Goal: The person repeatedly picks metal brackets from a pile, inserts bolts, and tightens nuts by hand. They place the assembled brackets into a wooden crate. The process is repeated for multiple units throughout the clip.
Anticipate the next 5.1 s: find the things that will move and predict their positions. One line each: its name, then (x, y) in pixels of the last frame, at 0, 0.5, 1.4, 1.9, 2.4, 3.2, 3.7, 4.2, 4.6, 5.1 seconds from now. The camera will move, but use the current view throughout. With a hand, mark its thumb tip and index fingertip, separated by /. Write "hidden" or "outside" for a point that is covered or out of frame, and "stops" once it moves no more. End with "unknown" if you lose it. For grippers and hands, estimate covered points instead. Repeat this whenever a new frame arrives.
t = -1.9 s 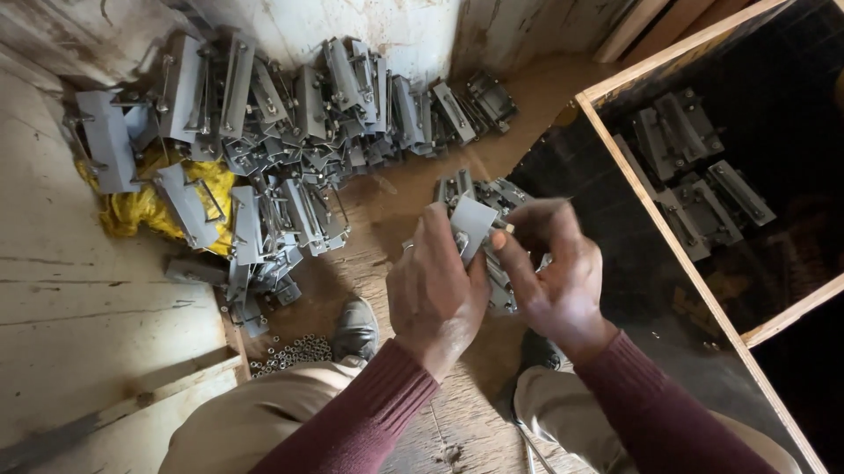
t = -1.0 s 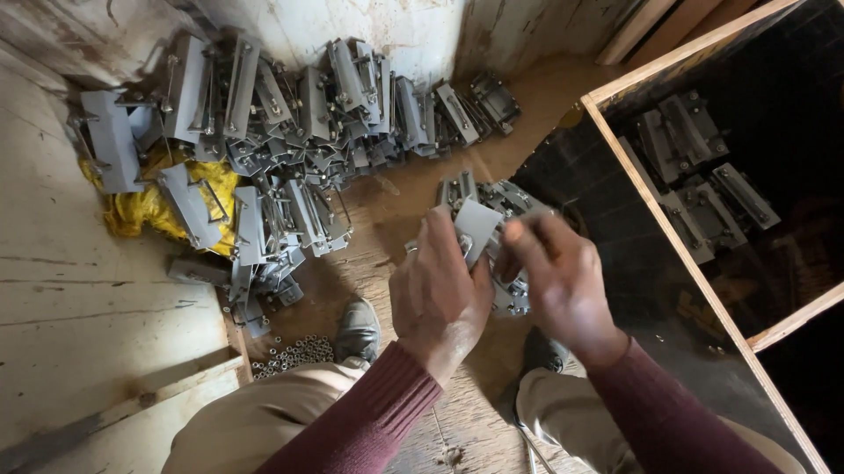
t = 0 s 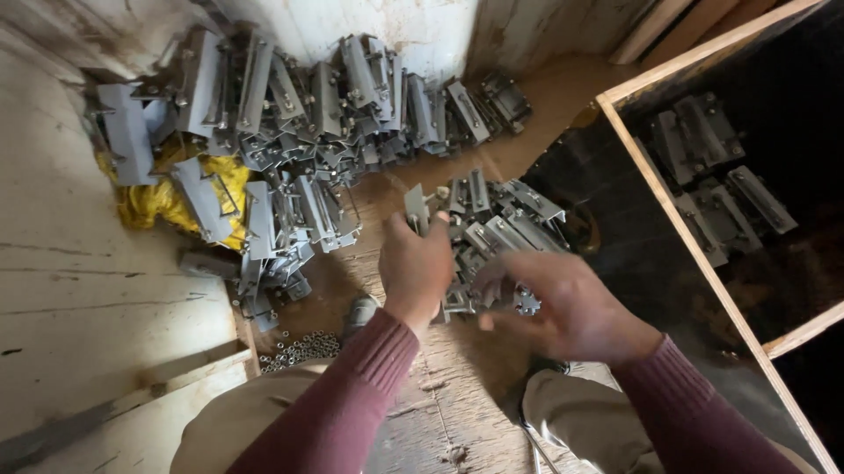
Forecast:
gray metal bracket with bolts: (433, 250) (433, 258) (435, 257) (435, 257) (438, 257) (448, 252) (503, 272) (574, 201) (538, 209) hidden
left hand: (459, 218)/(431, 224) (437, 221)/(417, 227) (424, 213)/(415, 217) (426, 208)/(421, 217) (424, 216)/(417, 218) (439, 201)/(448, 208) (473, 220)/(492, 244) (455, 207)/(449, 226) (463, 214)/(458, 226) (475, 225)/(480, 241)
right hand: (475, 321)/(479, 291) (471, 313)/(484, 294) (456, 298)/(454, 267) (452, 291)/(462, 266) (449, 304)/(460, 268) (520, 220)/(500, 244) (515, 257)/(482, 243) (574, 193)/(584, 161) (534, 235)/(547, 193) (526, 240)/(527, 206)

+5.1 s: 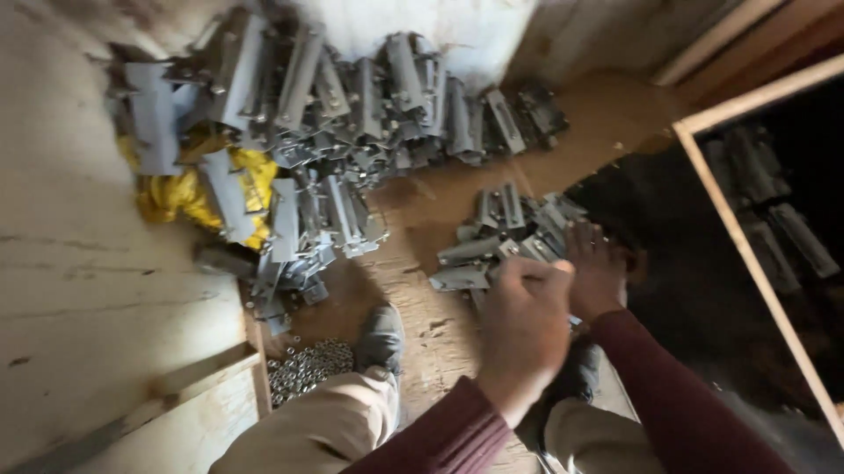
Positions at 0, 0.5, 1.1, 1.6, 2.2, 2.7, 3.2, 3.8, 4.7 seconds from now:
gray metal bracket with bolts: (404, 71) (404, 71) (404, 71) (431, 63) (523, 178) (595, 263) (577, 325) (574, 346) (544, 324)
left hand: (562, 261)/(561, 278) (569, 265)/(567, 288) (467, 213)/(474, 201) (480, 212)/(491, 215) (451, 157)/(449, 182) (628, 278)/(601, 271) (614, 363)/(602, 343) (628, 355)/(589, 295) (583, 308)/(584, 320)
right hand: (566, 263)/(569, 228) (542, 246)/(568, 218) (389, 83)/(421, 78) (446, 61)/(444, 60) (542, 200)/(531, 180) (635, 307)/(616, 280) (628, 392)/(598, 394) (632, 364)/(608, 342) (619, 318)/(590, 340)

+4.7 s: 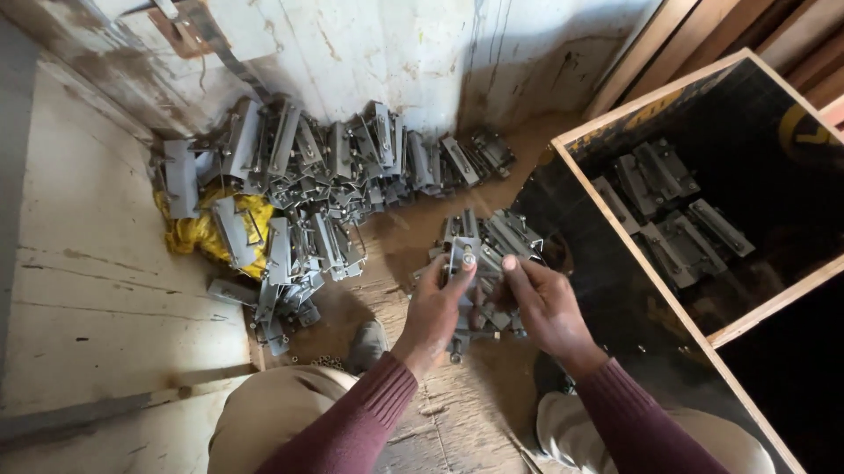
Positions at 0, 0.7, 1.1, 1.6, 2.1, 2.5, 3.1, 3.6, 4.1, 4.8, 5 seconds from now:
gray metal bracket with bolts: (463, 287) (461, 290) (455, 287) (430, 281) (433, 284) (434, 285) (434, 285) (433, 285) (440, 288) (456, 283) (458, 283)
left hand: (470, 258)/(479, 272) (467, 265)/(476, 278) (462, 258)/(471, 270) (426, 241)/(439, 249) (425, 244)/(438, 253) (430, 246)/(439, 255) (433, 245)/(441, 254) (429, 247)/(440, 254) (446, 254)/(445, 263) (470, 298)/(453, 275) (471, 296)/(455, 278)
right hand: (501, 266)/(489, 289) (499, 273)/(488, 295) (491, 271)/(482, 281) (461, 313)/(471, 295) (470, 303)/(476, 316) (467, 306)/(477, 323) (465, 305)/(478, 318) (455, 321)/(465, 305) (474, 303)/(479, 309) (499, 266)/(494, 291) (478, 287)/(494, 281)

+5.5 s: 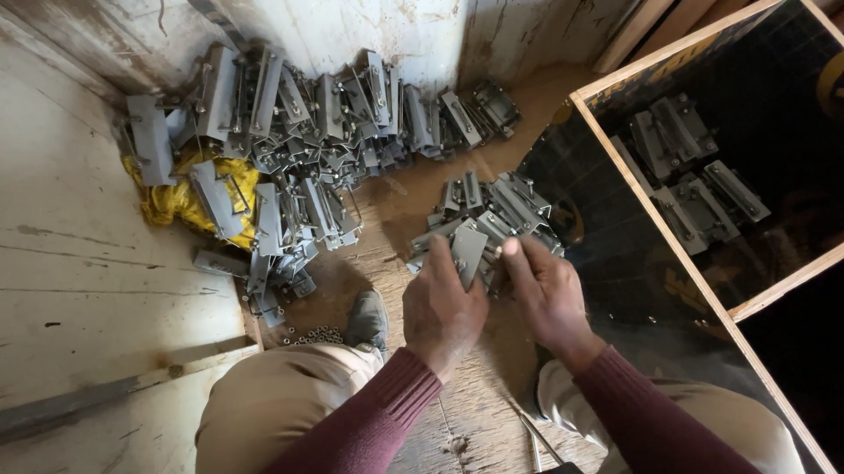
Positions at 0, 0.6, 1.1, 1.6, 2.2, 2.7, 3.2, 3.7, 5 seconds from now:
gray metal bracket with bolts: (466, 255) (467, 255) (441, 272) (438, 284) (434, 275) stops
left hand: (478, 278)/(458, 248) (481, 278)/(460, 250) (457, 251)/(434, 251) (438, 246)/(436, 255) (437, 241)/(437, 248) (428, 235)/(427, 243) (430, 238)/(426, 243) (427, 244)/(423, 247) (425, 243)/(421, 249)
right hand: (505, 244)/(499, 272) (514, 240)/(496, 278) (476, 279)/(480, 271) (462, 327)/(457, 307) (458, 327)/(459, 293) (459, 308)/(451, 300) (456, 317)/(464, 301) (449, 319)/(451, 301) (457, 322)/(444, 291)

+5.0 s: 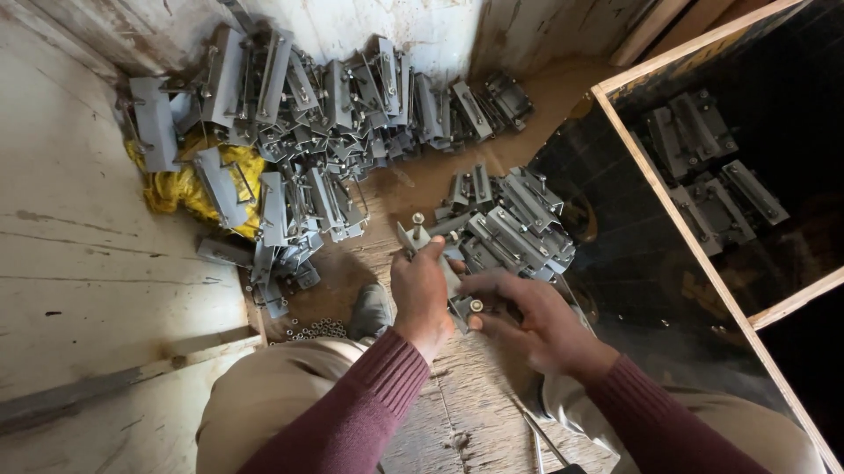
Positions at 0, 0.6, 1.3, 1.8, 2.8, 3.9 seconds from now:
gray metal bracket with bolts: (442, 274) (441, 275) (438, 277) (445, 273) (489, 216) (496, 193)
left hand: (435, 240)/(430, 246) (437, 240)/(433, 247) (427, 248)/(423, 255) (437, 233)/(435, 239) (493, 236)/(478, 234) (528, 240)/(529, 257)
right hand: (469, 324)/(455, 292) (464, 325)/(463, 300) (466, 323)/(464, 293) (494, 276)/(485, 261) (499, 208)/(495, 187) (420, 299)/(418, 283)

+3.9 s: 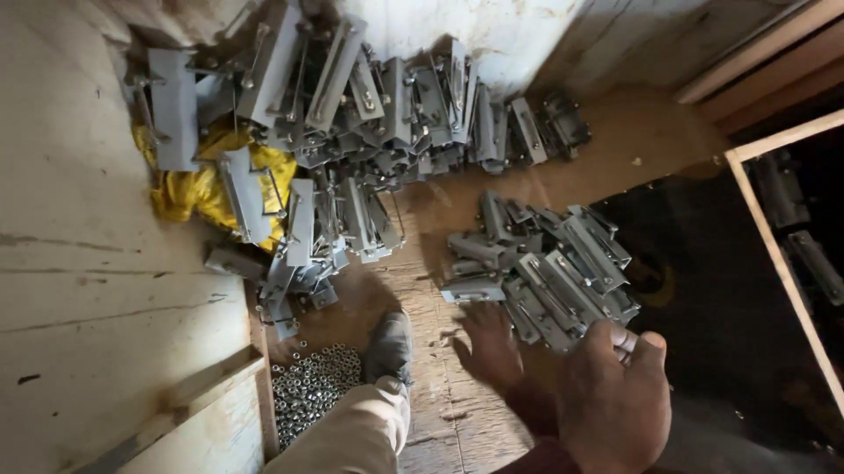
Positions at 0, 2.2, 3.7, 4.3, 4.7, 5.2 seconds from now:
gray metal bracket with bolts: (301, 221) hidden (508, 279) (502, 281) stops
right hand: (452, 337)/(452, 318) (339, 231)/(340, 212) (631, 296)/(639, 288) (629, 302)/(638, 307) (611, 309)/(626, 294) (618, 290)/(615, 308)

